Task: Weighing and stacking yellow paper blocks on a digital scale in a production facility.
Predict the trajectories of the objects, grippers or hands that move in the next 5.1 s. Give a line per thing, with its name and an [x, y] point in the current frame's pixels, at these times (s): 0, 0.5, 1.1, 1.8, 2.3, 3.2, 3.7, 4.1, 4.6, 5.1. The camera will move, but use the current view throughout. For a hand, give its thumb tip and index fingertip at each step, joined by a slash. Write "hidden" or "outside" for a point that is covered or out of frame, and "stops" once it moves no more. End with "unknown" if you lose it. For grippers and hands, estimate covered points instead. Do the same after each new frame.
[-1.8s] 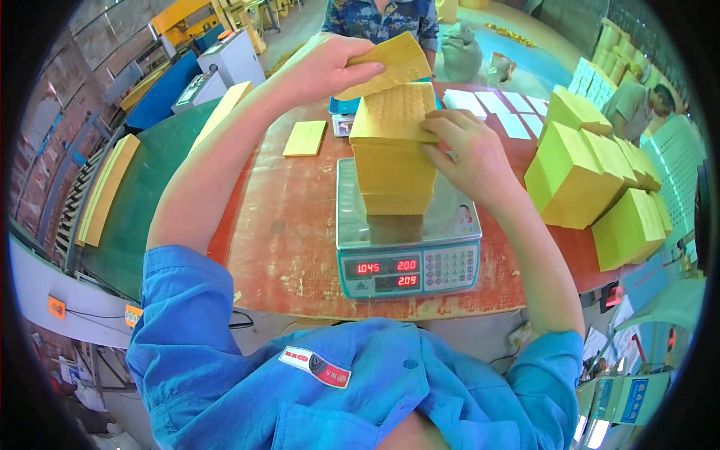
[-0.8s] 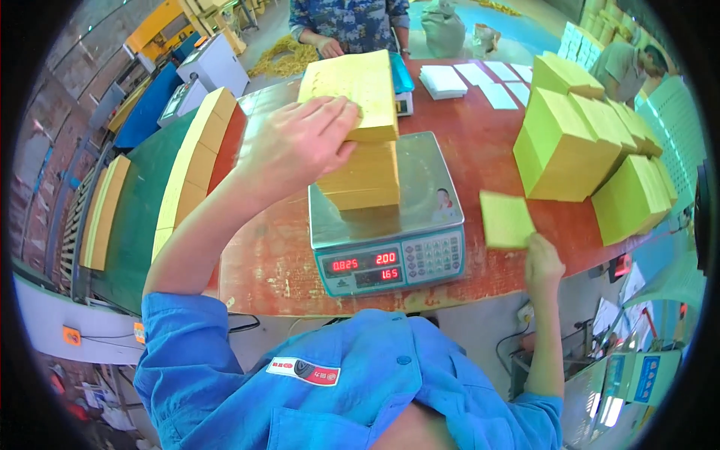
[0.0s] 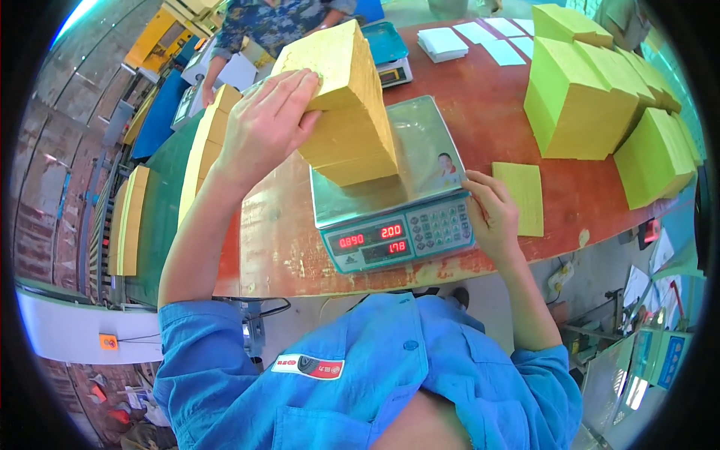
tall yellow paper stack: [343, 118] [343, 118] [343, 118] [343, 118] [338, 110] [351, 229] [248, 255] [263, 249] [249, 236] [238, 244]
thin yellow paper pad: [519, 198] [519, 198] [517, 194] [528, 216] [537, 231] stops
left hand: [309, 113]/[316, 78] [304, 119]/[315, 86] [204, 201]/[192, 174] [201, 184]/[212, 164] [295, 59]/[316, 71] [258, 232]/[281, 216] [219, 288]/[223, 273] [230, 281]/[233, 272] [219, 274]/[221, 263] [208, 281]/[220, 261]
right hand: [473, 200]/[469, 185] [481, 219]/[478, 209] [514, 228]/[521, 202] [524, 251]/[531, 224] [499, 208]/[504, 188] [416, 180]/[406, 148] [248, 223]/[253, 193] [266, 202]/[281, 202] [270, 240]/[273, 200] [252, 210]/[247, 191]

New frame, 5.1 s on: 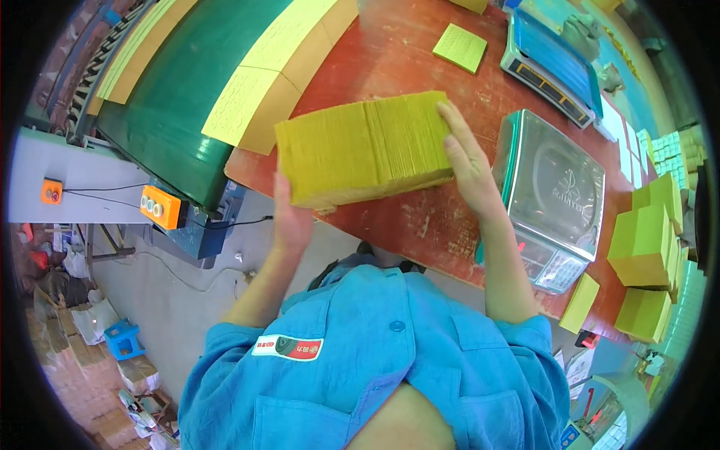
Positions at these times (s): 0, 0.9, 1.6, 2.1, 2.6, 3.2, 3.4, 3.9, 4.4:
tall yellow paper stack: [366, 150] [375, 143] [365, 146] [442, 169] [607, 296] [617, 284] [619, 287] [639, 302] [635, 309]
left hand: [275, 174]/[302, 150] [311, 190]/[315, 177] [300, 180]/[304, 169] [305, 114]/[362, 73] [646, 291]/[634, 235] [624, 259]/[618, 274] [626, 273]/[619, 278] [644, 311]/[635, 300] [555, 328]/[576, 308]
right hand: [452, 138]/[449, 105] [459, 155]/[448, 138] [451, 162]/[442, 146] [486, 191]/[456, 171] [593, 308]/[585, 294] [611, 306]/[605, 297] [611, 310]/[606, 299] [609, 334]/[610, 325] [564, 330]/[557, 328]

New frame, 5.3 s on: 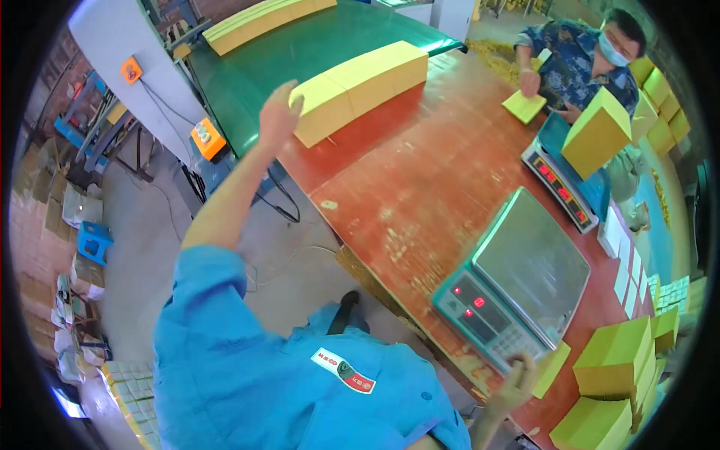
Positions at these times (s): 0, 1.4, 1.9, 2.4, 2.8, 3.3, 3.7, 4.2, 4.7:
yellow paper block: [318, 110] [546, 246] [517, 271] stops
yellow paper block: [366, 83] [366, 83] [366, 83] [388, 123] [389, 223] [359, 259] [524, 224] [584, 223] [578, 226]
left hand: [310, 107]/[302, 89] [536, 257]/[559, 266] [395, 170]/[390, 175] [381, 135]/[383, 96] [345, 200]/[351, 170] [335, 267]/[340, 243] [462, 173]/[473, 168] [600, 182]/[588, 188] [578, 171]/[567, 177]
right hand: [517, 368]/[522, 359] [552, 283]/[589, 251] [530, 297]/[564, 257] [403, 225]/[419, 184] [407, 223]/[424, 207] [385, 269]/[411, 246] [572, 291]/[557, 263] [604, 250]/[586, 247] [597, 260]/[584, 248]

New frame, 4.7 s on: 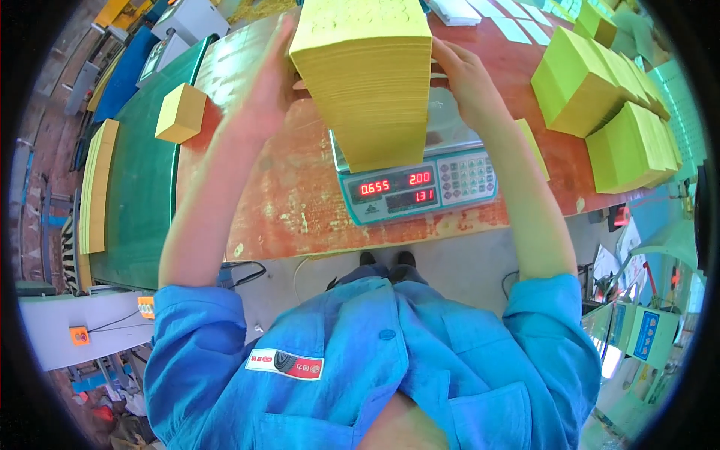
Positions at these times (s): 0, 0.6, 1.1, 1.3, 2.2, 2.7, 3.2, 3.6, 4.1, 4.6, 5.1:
thin yellow paper pad: [533, 150] [533, 150] [533, 150] [533, 150] [522, 175] [517, 200] [530, 187] [518, 191] stops
yellow paper block: [181, 112] [181, 112] [181, 112] [181, 112] [181, 112] [181, 112] [181, 112] [181, 112] [192, 111] [268, 125] [269, 126]
left hand: [300, 27]/[321, 32] [256, 120]/[274, 110] [280, 252]/[254, 242] [283, 243]/[255, 232] [426, 246]/[431, 234] [484, 226]/[490, 238] [485, 228]/[486, 234] [184, 148]/[181, 147] [193, 103]/[176, 105] [265, 130]/[240, 118] [256, 154]/[251, 138]
right hand: [427, 45]/[414, 50] [483, 80]/[464, 72] [513, 222]/[506, 215] [514, 219]/[505, 212] [521, 206]/[534, 190] [530, 232]/[530, 231] [547, 215]/[542, 214] [501, 227]/[496, 222] [387, 285]/[387, 277] [373, 275]/[369, 265] [435, 295]/[432, 287]

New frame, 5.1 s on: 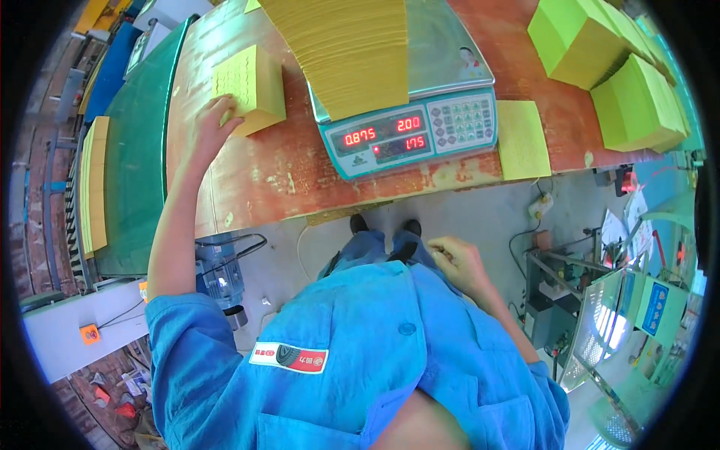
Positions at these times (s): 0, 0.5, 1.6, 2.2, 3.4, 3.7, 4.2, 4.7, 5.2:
yellow paper block: [338, 28] [338, 28] [338, 28] [338, 28] [338, 28] [338, 28] [338, 28] [301, 6] [306, 33]
small sheaf of yellow paper: hidden [240, 76] [213, 83] outside outside hidden hidden hidden hidden
left hand: [238, 120]/[232, 104] [237, 109]/[235, 105] [157, 118]/[174, 101] outside [201, 122]/[207, 130] [222, 212]/[227, 217] [221, 181]/[229, 186] outside outside
right hand: [436, 255]/[433, 246] [398, 242]/[392, 234] [215, 96]/[229, 73] outside [537, 64]/[530, 51] [551, 168]/[546, 160] [551, 175]/[545, 168] [446, 41]/[433, 41] [384, 20]/[371, 20]

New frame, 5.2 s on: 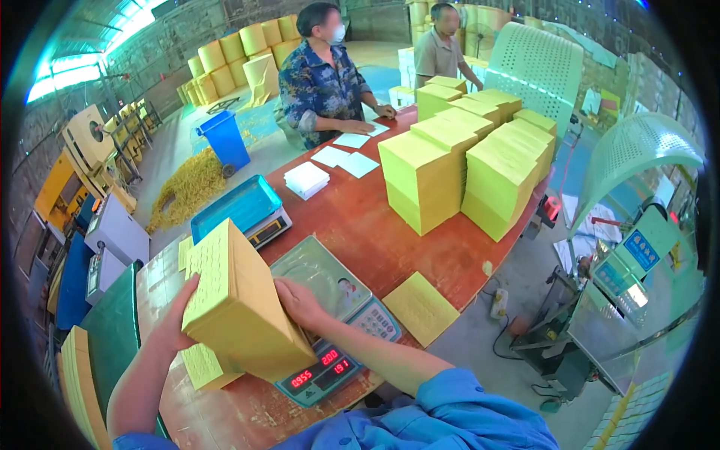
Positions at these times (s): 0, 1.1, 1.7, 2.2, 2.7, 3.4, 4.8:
yellow paper block: [281, 343] [341, 326] [465, 239] [479, 242] [507, 218] [490, 223] [445, 248]
yellow paper block: [231, 295] [279, 297] [407, 240] [437, 219] [472, 196] [465, 189] [438, 215]
left hand: [199, 285]/[210, 277] [198, 306]/[218, 300] [361, 255]/[367, 261] [435, 241]/[425, 231] [458, 209]/[447, 216] [461, 188]/[444, 196] [192, 423]/[193, 416]
right hand: [278, 283]/[270, 281] [344, 332]/[329, 342] [466, 263]/[453, 265] [481, 261]/[472, 260] [505, 276]/[497, 269] [482, 263]/[479, 268] [355, 422]/[350, 418]

